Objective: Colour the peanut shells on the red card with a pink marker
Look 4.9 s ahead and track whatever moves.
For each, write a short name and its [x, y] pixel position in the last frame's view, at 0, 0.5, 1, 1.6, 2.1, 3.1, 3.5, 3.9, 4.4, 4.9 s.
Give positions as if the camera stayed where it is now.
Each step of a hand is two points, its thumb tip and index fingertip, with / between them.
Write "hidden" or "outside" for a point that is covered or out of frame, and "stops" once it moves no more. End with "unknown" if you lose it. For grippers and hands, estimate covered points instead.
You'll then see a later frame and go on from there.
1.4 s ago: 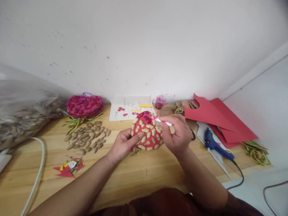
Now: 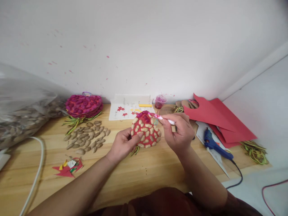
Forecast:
pink and white marker: [162, 119] [163, 118] [164, 119] [164, 119] [163, 119] [167, 115] [169, 115] [167, 117] [163, 121] [173, 105]
right hand: [164, 120]/[162, 118] [164, 120]/[163, 117] [165, 120]/[163, 118] [165, 121]/[163, 118] [164, 121]/[162, 119] [172, 116]/[169, 115] [173, 115]/[170, 114] [171, 117]/[168, 116] [163, 121]/[161, 120] [177, 102]/[175, 102]

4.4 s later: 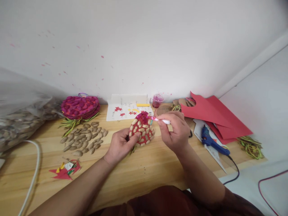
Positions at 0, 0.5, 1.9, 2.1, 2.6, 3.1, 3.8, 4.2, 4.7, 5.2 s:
pink and white marker: [159, 120] [169, 103] [170, 97] [164, 110] [163, 111] [164, 111] [165, 111] [164, 112] [163, 113] [161, 116]
left hand: [139, 133]/[139, 138] [138, 129]/[136, 136] [136, 127]/[135, 131] [137, 127]/[135, 130] [139, 130]/[136, 134] stops
right hand: [160, 120]/[157, 119] [173, 101]/[171, 101] [178, 89]/[173, 94] [171, 105]/[168, 106] [169, 107]/[166, 108] [169, 107]/[166, 108] [170, 107]/[167, 109] [170, 108]/[167, 110] [167, 111]/[165, 111] [163, 114]/[161, 115]

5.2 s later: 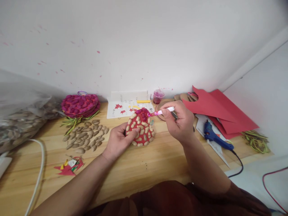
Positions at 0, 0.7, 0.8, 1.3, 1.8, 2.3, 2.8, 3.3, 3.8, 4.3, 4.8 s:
pink and white marker: [162, 112] [156, 114] [155, 115] [154, 117] [153, 117] [154, 117] [155, 115] [155, 116] [160, 113] [163, 110] [167, 107]
left hand: [140, 129]/[138, 132] [140, 129]/[138, 133] [140, 129]/[137, 133] [140, 128]/[138, 130] [140, 128]/[139, 129] [139, 126]/[138, 128] [138, 125]/[137, 128] [138, 125]/[136, 128] [138, 125]/[135, 127] [137, 125]/[132, 129] [135, 124]/[130, 130]
right hand: [164, 109]/[161, 111] [156, 115]/[154, 116] [155, 116]/[153, 116] [153, 118]/[151, 117] [152, 119]/[151, 118] [154, 117]/[152, 118] [156, 116]/[154, 116] [156, 117]/[154, 117] [164, 112]/[161, 111] [168, 109]/[165, 109] [176, 103]/[171, 104]

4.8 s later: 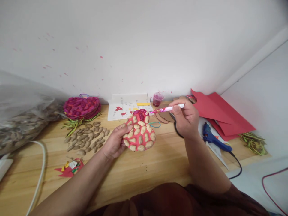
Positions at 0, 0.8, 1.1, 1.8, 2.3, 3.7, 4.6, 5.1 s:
pink and white marker: [167, 109] [168, 108] [168, 108] [165, 111] [160, 115] [157, 116] [156, 117] [163, 112]
left hand: [136, 126]/[130, 131] [135, 128]/[135, 127] stops
right hand: [175, 105]/[171, 106] [177, 104]/[172, 106] [177, 104]/[171, 105] [171, 108]/[167, 109] [163, 114]/[161, 114] [160, 116]/[157, 117] [158, 117]/[155, 118] [168, 109]/[165, 110]

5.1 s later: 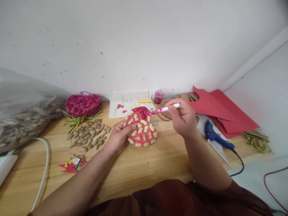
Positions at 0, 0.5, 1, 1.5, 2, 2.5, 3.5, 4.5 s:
pink and white marker: [165, 109] [167, 108] [169, 107] [170, 107] [169, 108] [169, 107] [169, 107] [163, 90]
left hand: [139, 125]/[135, 126] [140, 125]/[134, 129] [139, 126]/[135, 126] [139, 127]/[135, 126] [139, 127]/[134, 128] [139, 128]/[130, 131] [137, 128]/[134, 125] [139, 124]/[137, 122]
right hand: [170, 106]/[167, 107] [174, 103]/[169, 106] [175, 102]/[171, 105] [178, 101]/[172, 103] [177, 101]/[171, 105] [179, 100]/[172, 103] [180, 99]/[172, 104] [161, 89]/[162, 92]

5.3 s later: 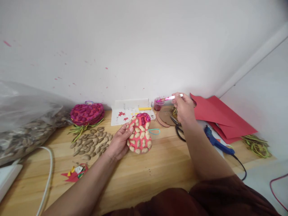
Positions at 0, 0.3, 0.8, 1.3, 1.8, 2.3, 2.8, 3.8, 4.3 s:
round red card covered with peanut shells: [140, 134] [138, 136] [137, 138] [137, 139] [137, 140] [135, 139] [135, 140] [138, 139] [137, 137]
pink and white marker: [169, 98] [169, 112] [166, 114] stops
right hand: [176, 91]/[171, 96] [179, 104]/[173, 109] [176, 106]/[170, 110] [176, 106]/[170, 110] [176, 105]/[170, 110] [176, 106]/[170, 111] stops

